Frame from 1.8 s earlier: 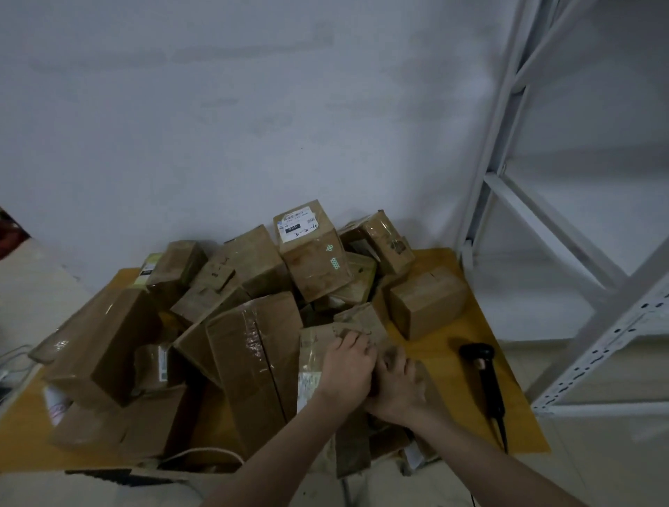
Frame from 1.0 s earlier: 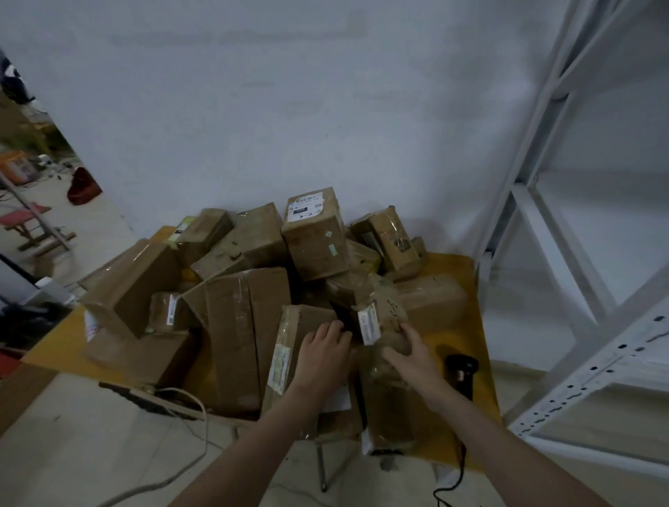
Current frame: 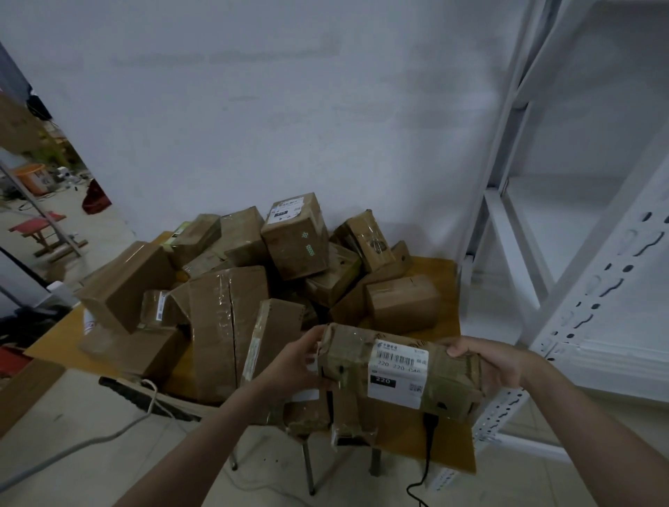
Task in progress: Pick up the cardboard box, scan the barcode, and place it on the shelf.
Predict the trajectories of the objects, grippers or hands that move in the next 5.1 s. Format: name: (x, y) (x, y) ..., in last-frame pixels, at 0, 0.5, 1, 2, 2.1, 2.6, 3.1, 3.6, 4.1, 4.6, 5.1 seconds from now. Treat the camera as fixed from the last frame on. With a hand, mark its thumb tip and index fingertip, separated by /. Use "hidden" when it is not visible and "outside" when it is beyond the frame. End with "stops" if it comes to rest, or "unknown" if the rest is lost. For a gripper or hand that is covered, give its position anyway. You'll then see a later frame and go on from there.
long narrow cardboard box labeled 220: (400, 371) (381, 363) (365, 338) (362, 329) (364, 332) (365, 325) (359, 314) (360, 306) (365, 295) (385, 280) outside
black handheld barcode scanner: (431, 420) (431, 420) (432, 386) (403, 378) (401, 380) (406, 375) (455, 381) (411, 376) (413, 385) stops
left hand: (336, 384)/(336, 330) (330, 384)/(322, 340) (320, 365)/(310, 328) (323, 350)/(311, 315) (323, 350)/(313, 317) (326, 345)/(316, 312) (317, 337)/(304, 305) (313, 333)/(306, 299) (319, 314)/(312, 277) (345, 288)/(354, 234) (593, 368)/(610, 329)
right hand: (456, 360)/(420, 355) (419, 318)/(406, 330) (419, 390)/(423, 396) (391, 420)/(390, 405) (385, 421)/(387, 396) (391, 412)/(394, 394) (442, 393)/(447, 388) (403, 377)/(410, 376) (426, 327)/(443, 291) (432, 325)/(461, 279) outside

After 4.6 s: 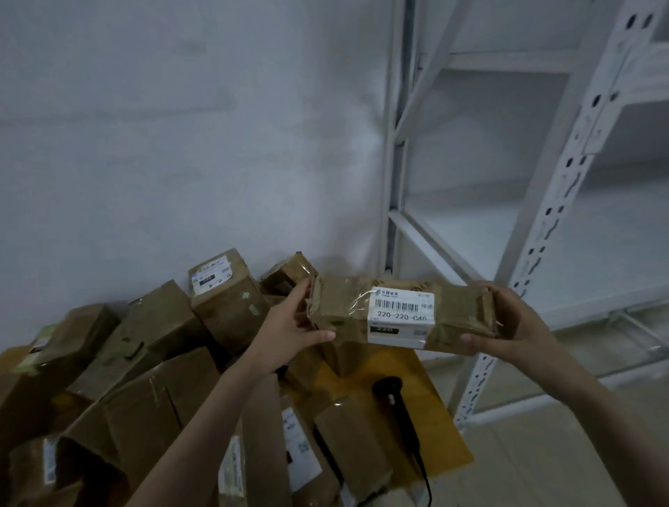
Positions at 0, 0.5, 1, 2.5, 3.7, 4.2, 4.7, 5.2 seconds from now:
long narrow cardboard box labeled 220: (402, 315) outside outside (496, 254) stops
wide taped cardboard box with white and green label: (253, 444) (253, 444) (253, 444) (253, 444) (245, 462) (253, 455) (285, 449) (379, 413)
left hand: (335, 336)/(325, 280) (588, 329)/(580, 296) outside/(649, 275) (349, 345)/(345, 336) (123, 486)/(130, 479) outside (123, 474)/(125, 472) (330, 387)/(320, 334)
right hand: (461, 341)/(461, 292) outside outside (412, 329)/(410, 296) (247, 408)/(280, 363) (254, 394)/(275, 353) (247, 398)/(253, 355) (323, 377)/(310, 351)

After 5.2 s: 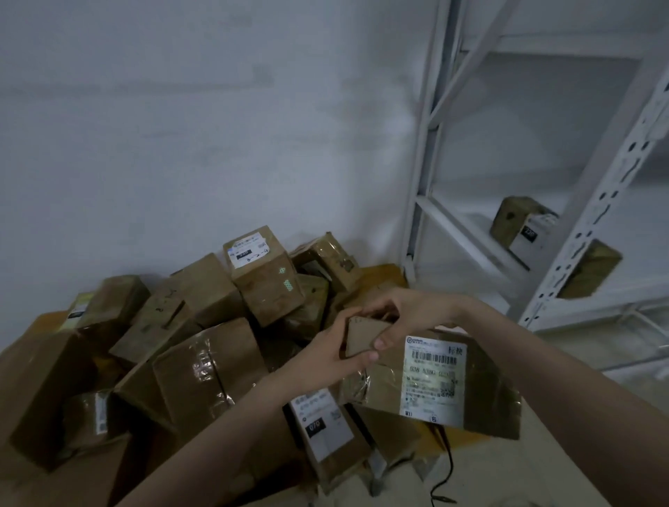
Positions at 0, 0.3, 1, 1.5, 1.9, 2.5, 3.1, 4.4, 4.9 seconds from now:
wide taped cardboard box with white and green label: (431, 378) (452, 352) (382, 355) (379, 359) (384, 334) (393, 337) (364, 338) (437, 327) outside
black handheld barcode scanner: (423, 390) (423, 390) (430, 384) (431, 381) (473, 359) (450, 367) (442, 357) (424, 390) (424, 390)
left hand: (380, 354)/(368, 306) (396, 335)/(379, 303) (335, 372)/(309, 350) (331, 375)/(307, 352) (337, 346)/(315, 323) (347, 342)/(328, 315) (315, 344)/(296, 320) (368, 313)/(355, 284) (578, 310)/(526, 247)
right hand: (373, 345)/(355, 322) (394, 330)/(379, 305) (419, 377)/(423, 378) (417, 385)/(421, 386) (462, 379)/(468, 373) (440, 398)/(442, 383) (433, 368)/(436, 371) (506, 282)/(487, 266) outside

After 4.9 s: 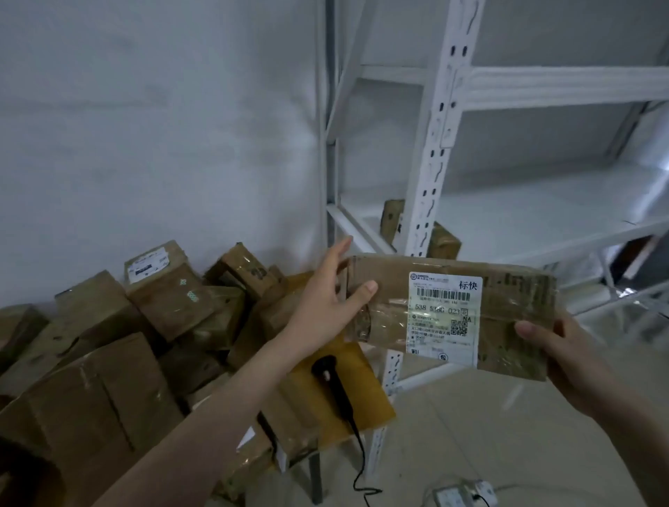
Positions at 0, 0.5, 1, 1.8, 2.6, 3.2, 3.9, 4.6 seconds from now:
wide taped cardboard box with white and green label: (447, 316) (581, 258) (465, 235) (440, 217) stops
cardboard box labeled 070: (235, 434) (235, 434) (235, 434) (235, 434) (221, 416) (225, 415) (238, 370) (255, 359)
left hand: (378, 282)/(354, 236) (617, 295)/(586, 254) (509, 271)/(485, 251) (370, 335)/(363, 338) (172, 460)/(169, 459) (206, 448)/(199, 449) (236, 390)/(225, 393) (253, 382)/(223, 370)
right hand: (513, 331)/(501, 299) (654, 278)/outside (499, 255)/(523, 229) (442, 295)/(436, 275) (194, 470)/(232, 407) (210, 474)/(254, 414) (231, 433)/(266, 366) (331, 395)/(347, 387)

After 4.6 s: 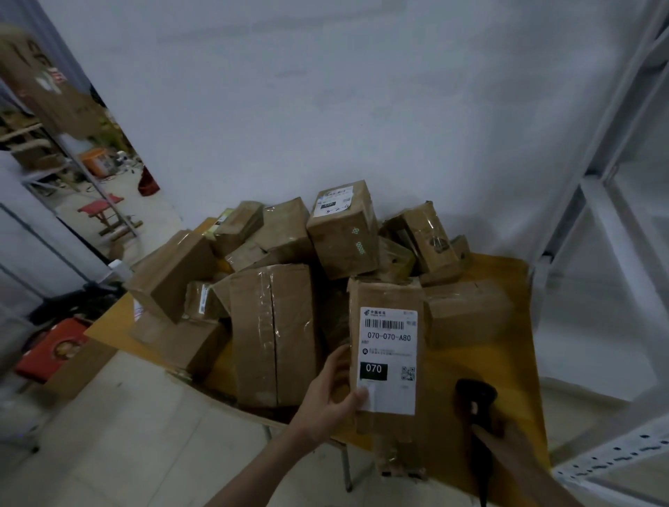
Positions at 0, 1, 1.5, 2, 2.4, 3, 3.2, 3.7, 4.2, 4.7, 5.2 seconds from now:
cardboard box labeled 070: (388, 358) (407, 321) (404, 326) (409, 332) (432, 331) outside hidden hidden outside outside hidden
black handheld barcode scanner: (478, 418) (444, 374) (474, 383) (497, 429) (496, 420) (504, 431) stops
left hand: (373, 389)/(354, 346) (397, 353)/(374, 312) (390, 356)/(369, 314) (401, 363)/(376, 323) (422, 368)/(390, 325) outside/(647, 506) outside unknown
right hand: (467, 427)/(493, 428) (403, 411)/(426, 380) (435, 413)/(445, 397) (484, 437)/(487, 437) (493, 402)/(515, 417) outside unknown

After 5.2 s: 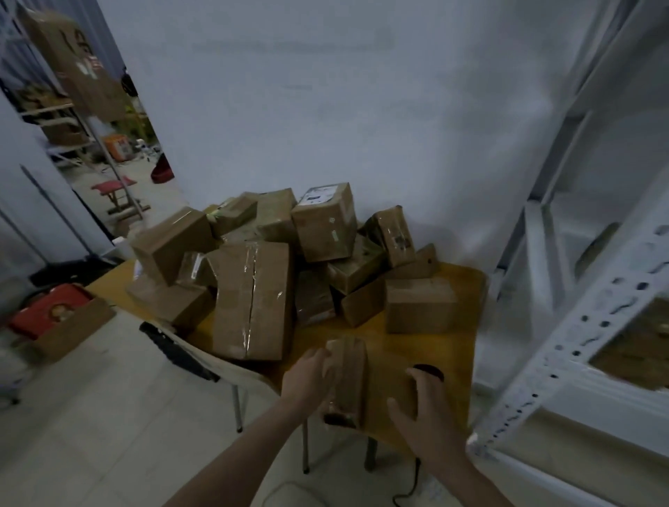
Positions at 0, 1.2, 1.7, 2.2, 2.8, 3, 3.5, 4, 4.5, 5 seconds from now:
small cardboard box labeled 150: (345, 382) (375, 341) (380, 348) (351, 340) (355, 323) (362, 317) (367, 317) (336, 312) (336, 320) (383, 331)
black handheld barcode scanner: (426, 376) (426, 376) (426, 376) (425, 390) (431, 351) (407, 345) (387, 335) (410, 377) (412, 389) (371, 396)
left hand: (340, 367)/(337, 351) (354, 337)/(356, 335) (361, 353)/(354, 338) (337, 350)/(322, 331) (349, 334)/(329, 316) (359, 329)/(337, 310) (360, 330)/(345, 309) (326, 322)/(312, 303) (324, 329)/(314, 308) (362, 337)/(359, 306)
right hand: (386, 395)/(402, 367) (373, 364)/(405, 349) (403, 360)/(414, 355) (406, 387)/(422, 391) (417, 361)/(417, 363) (388, 357)/(391, 363) (368, 346)/(370, 345) (399, 381)/(402, 385) (399, 385)/(405, 389) (409, 340)/(437, 317)

